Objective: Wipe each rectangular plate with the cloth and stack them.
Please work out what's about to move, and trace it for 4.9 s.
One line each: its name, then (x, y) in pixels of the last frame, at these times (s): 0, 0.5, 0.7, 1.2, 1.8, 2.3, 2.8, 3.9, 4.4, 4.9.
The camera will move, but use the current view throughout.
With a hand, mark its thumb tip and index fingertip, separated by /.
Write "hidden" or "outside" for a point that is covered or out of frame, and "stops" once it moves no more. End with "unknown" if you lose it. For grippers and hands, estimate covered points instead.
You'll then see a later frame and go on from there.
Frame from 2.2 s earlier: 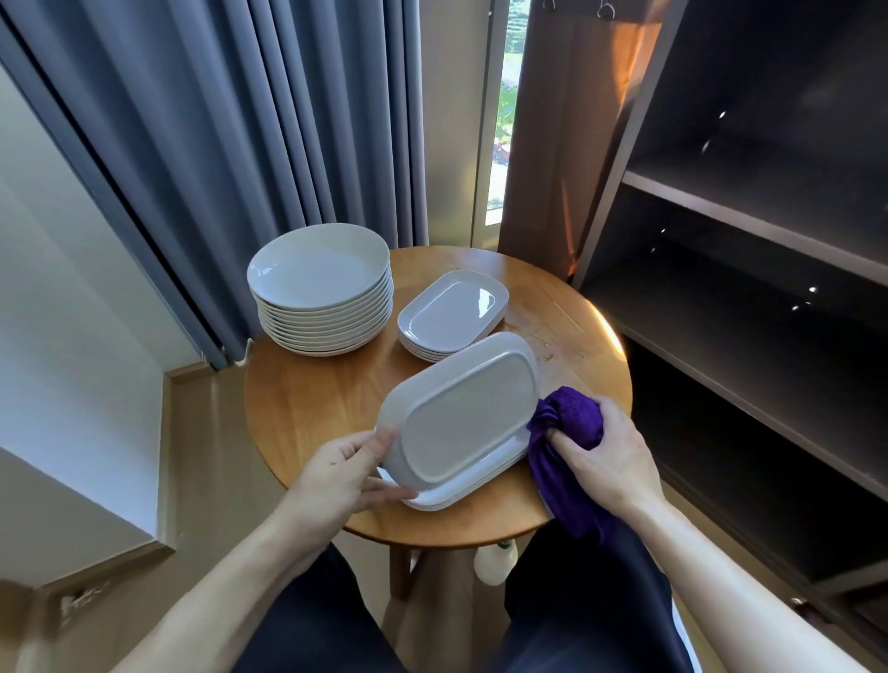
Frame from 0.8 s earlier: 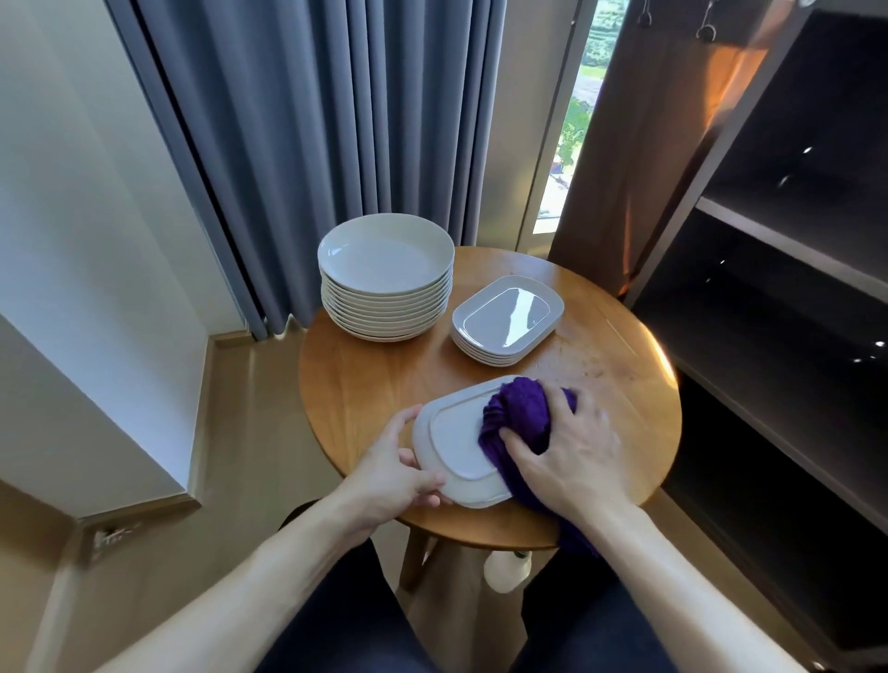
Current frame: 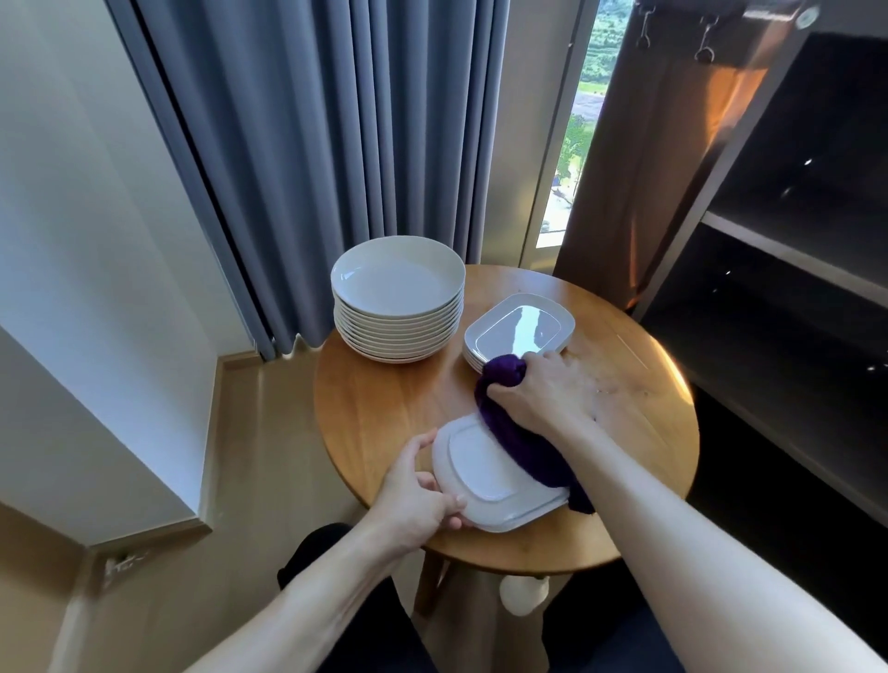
purple cloth: (519, 416) (591, 462) (541, 464) (472, 442) (615, 462) (618, 464) (618, 472) stops
white rectangular plate: (499, 466) (503, 456) (504, 456) (531, 445) (493, 443) (494, 428) (520, 350) (505, 341) (520, 326) (521, 329)
left hand: (461, 505)/(436, 435) (461, 498)/(437, 429) (464, 503)/(440, 430) (459, 482)/(459, 435) (458, 470)/(418, 424) (458, 444)/(441, 418) (504, 372)/(510, 351) (465, 376)/(486, 372) (482, 388)/(507, 363) (522, 535)/(461, 419)
right hand: (487, 386)/(516, 385) (587, 434)/(618, 420) (529, 466)/(561, 428) (443, 440)/(488, 411) (613, 423)/(639, 426) (614, 433)/(646, 430) (613, 435)/(644, 427) (616, 434)/(645, 425) (616, 432)/(645, 424) (618, 430)/(636, 436)

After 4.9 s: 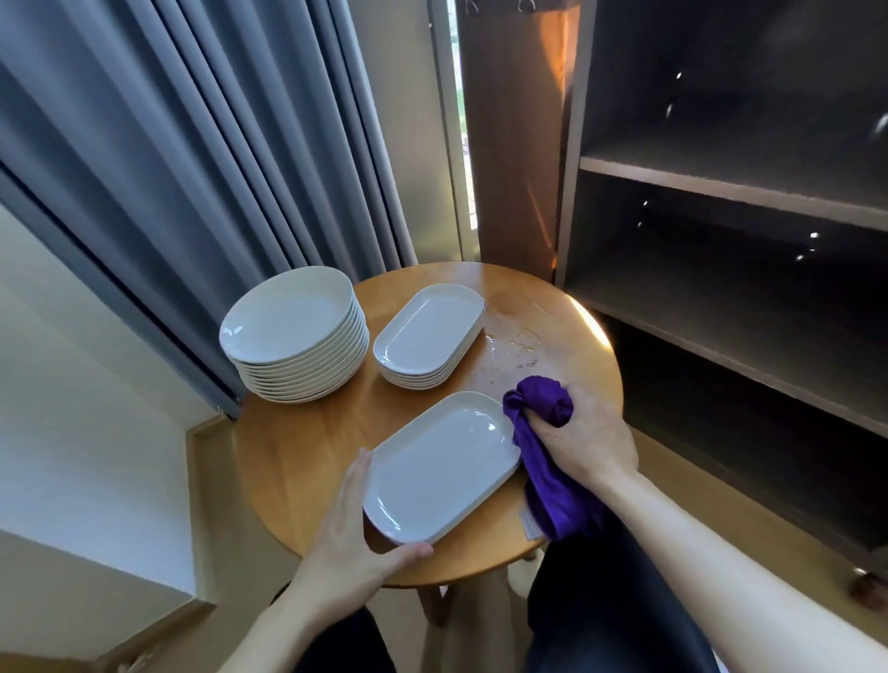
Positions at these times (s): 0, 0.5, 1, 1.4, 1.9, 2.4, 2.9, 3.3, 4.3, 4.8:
purple cloth: (544, 447) (499, 365) (433, 477) (469, 457) (447, 451) (465, 451) (429, 470) (474, 423) (542, 453) (553, 455)
left hand: (433, 547)/(366, 445) (422, 545)/(355, 441) (423, 546)/(358, 443) (425, 549)/(359, 441) (420, 546)/(360, 444) (424, 543)/(351, 444) (422, 549)/(347, 443) (425, 546)/(350, 444) (421, 546)/(393, 497) (399, 522)/(413, 505)
right hand: (527, 405)/(550, 403) (480, 357)/(535, 314) (412, 474)/(444, 459) (399, 505)/(427, 442) (377, 524)/(367, 461) (440, 468)/(470, 432) (371, 506)/(395, 466) (407, 440)/(435, 410) (516, 398)/(532, 397) (537, 403)/(559, 409)

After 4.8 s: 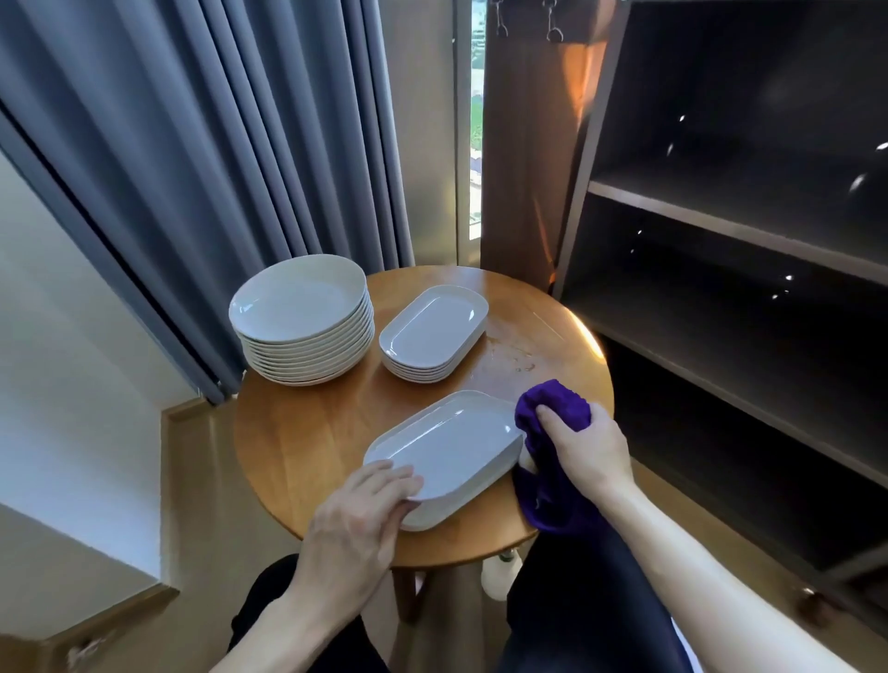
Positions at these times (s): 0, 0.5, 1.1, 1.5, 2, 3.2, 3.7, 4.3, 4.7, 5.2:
purple cloth: (552, 455) (549, 459) (553, 450) (425, 435) (375, 427) (421, 431) (402, 488) (477, 448) (527, 419) (555, 420)
white rectangular plate: (444, 444) (435, 434) (427, 451) (400, 471) (393, 439) (412, 463) (425, 448) (426, 468) (437, 470) (422, 473)
left hand: (410, 501)/(421, 488) (380, 459)/(401, 454) (372, 469)/(392, 459) (370, 483)/(374, 443) (377, 491)/(360, 434) (395, 513)/(367, 452) (386, 545)/(368, 459) (395, 518)/(369, 454) (395, 522)/(371, 453) (365, 499)/(350, 468)
right hand: (542, 404)/(560, 413) (535, 408)/(557, 413) (542, 388)/(553, 395) (411, 443)/(434, 393) (334, 435)/(370, 406) (414, 437)/(442, 420) (385, 526)/(399, 478) (473, 463)/(478, 417) (506, 398)/(526, 392) (547, 424)/(568, 410)

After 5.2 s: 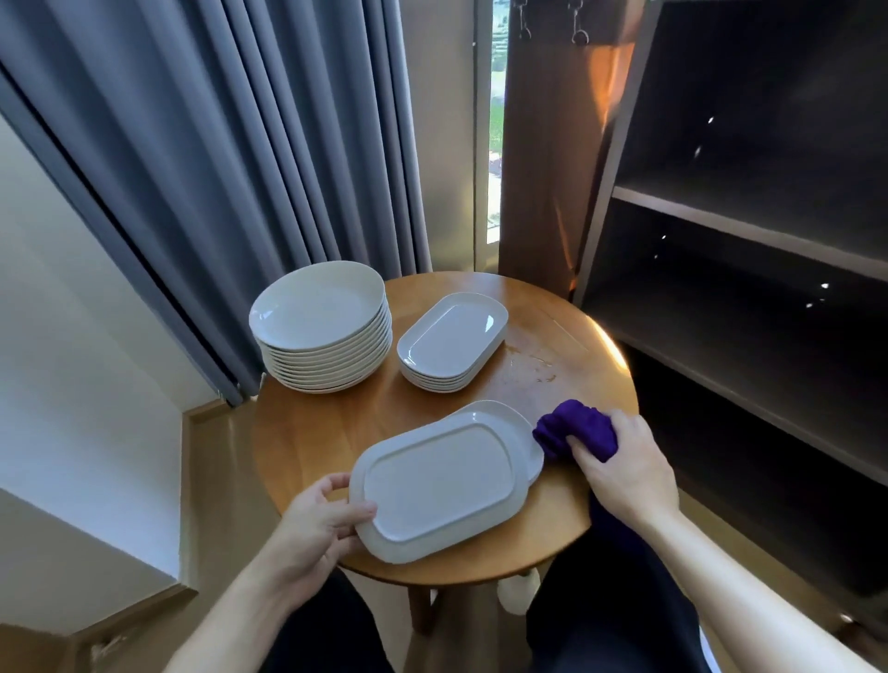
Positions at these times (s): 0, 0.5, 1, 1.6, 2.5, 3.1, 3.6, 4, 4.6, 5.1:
purple cloth: (577, 433) (567, 429) (565, 425) (570, 424) (507, 451) (412, 479) (496, 440) (469, 482) (441, 500) (462, 391)
white rectangular plate: (440, 484) (441, 341) (455, 329) stops
left hand: (382, 510)/(367, 476) (402, 366)/(380, 339) (423, 355)/(437, 349) (437, 458)/(414, 407) (437, 535)/(384, 444) (431, 541)/(396, 448) (433, 530)/(383, 442) (432, 541)/(382, 451) stops
right hand: (569, 437)/(591, 423) (560, 428)/(586, 419) (560, 428)/(589, 420) (563, 427)/(591, 419) (506, 464)/(506, 417) (387, 482)/(413, 468) (466, 409)/(486, 399) (462, 474)/(486, 465) (399, 480)/(417, 458) (415, 335)/(425, 331)

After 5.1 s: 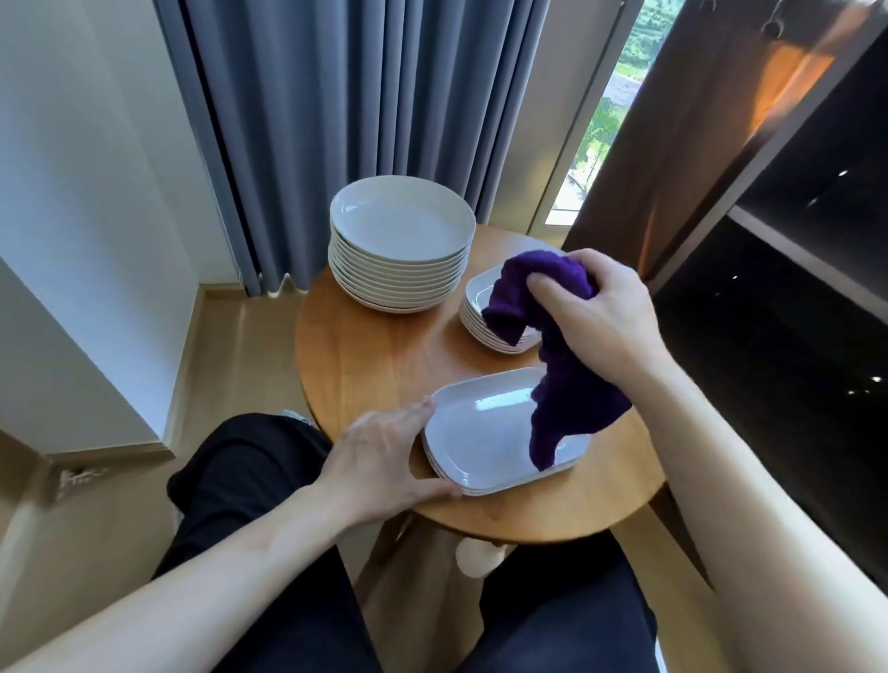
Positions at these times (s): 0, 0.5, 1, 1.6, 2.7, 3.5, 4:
purple cloth: (558, 354) (498, 415) (475, 432) (504, 407) (602, 460) (636, 465) (630, 465)
white rectangular plate: (499, 427) (499, 427) (499, 427) (499, 427) (499, 427) (540, 419) (485, 428)
left hand: (466, 485)/(435, 385) (468, 487)/(434, 383) (460, 476)/(435, 394) (468, 487)/(436, 385) (461, 488)/(454, 404) (474, 429)/(481, 441) (417, 393)/(436, 413)
right hand: (532, 280)/(538, 279) (503, 408)/(507, 382) (457, 466)/(469, 429) (486, 421)/(515, 403) (586, 467)/(612, 449) (649, 427)/(637, 437) (647, 427)/(631, 431)

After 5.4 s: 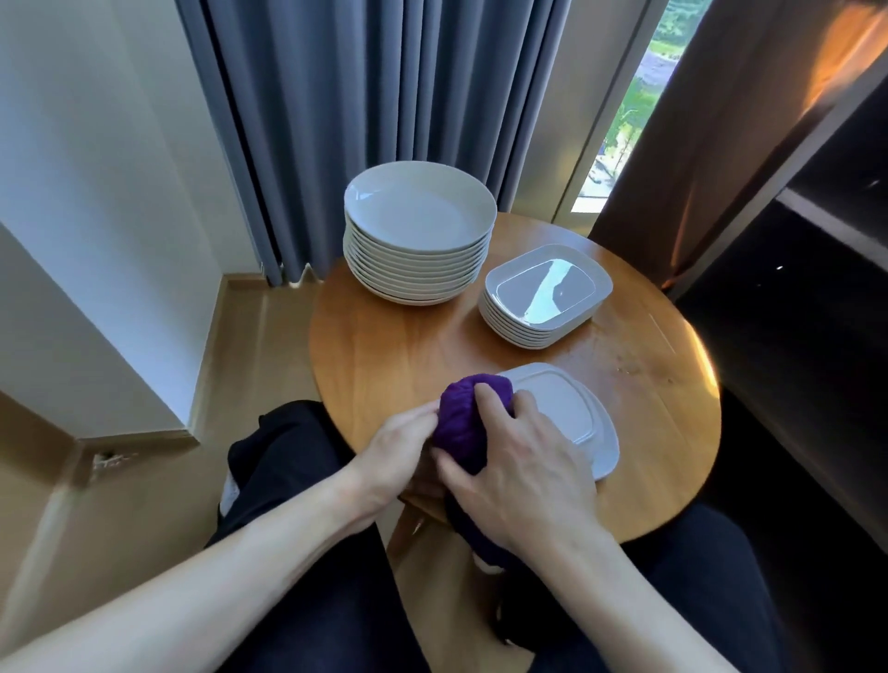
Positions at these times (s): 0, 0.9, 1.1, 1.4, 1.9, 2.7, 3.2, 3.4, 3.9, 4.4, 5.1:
purple cloth: (469, 427) (483, 454) (533, 431) (578, 435) (551, 440) (576, 455) (622, 488) stops
white rectangular plate: (534, 416) (517, 428) (496, 440) (504, 435) (505, 431) (504, 431) (496, 419) (489, 407) (551, 288) (568, 285) (566, 282)
left hand: (444, 410)/(484, 421) (453, 412)/(463, 410) (479, 483)/(442, 393) (480, 481)/(453, 388) (478, 479)/(445, 386) (477, 481)/(445, 390) (468, 433)/(431, 386) (441, 420)/(434, 397) (495, 308)/(500, 284) (524, 294)/(542, 295) (501, 345)/(526, 300)
right hand: (429, 454)/(475, 406) (440, 383)/(473, 353) (500, 358)/(534, 339) (563, 362)/(598, 332) (523, 468)/(543, 433) (568, 371)/(569, 372) (637, 441)/(651, 427) (633, 439)/(653, 424) (636, 438)/(658, 419) stops

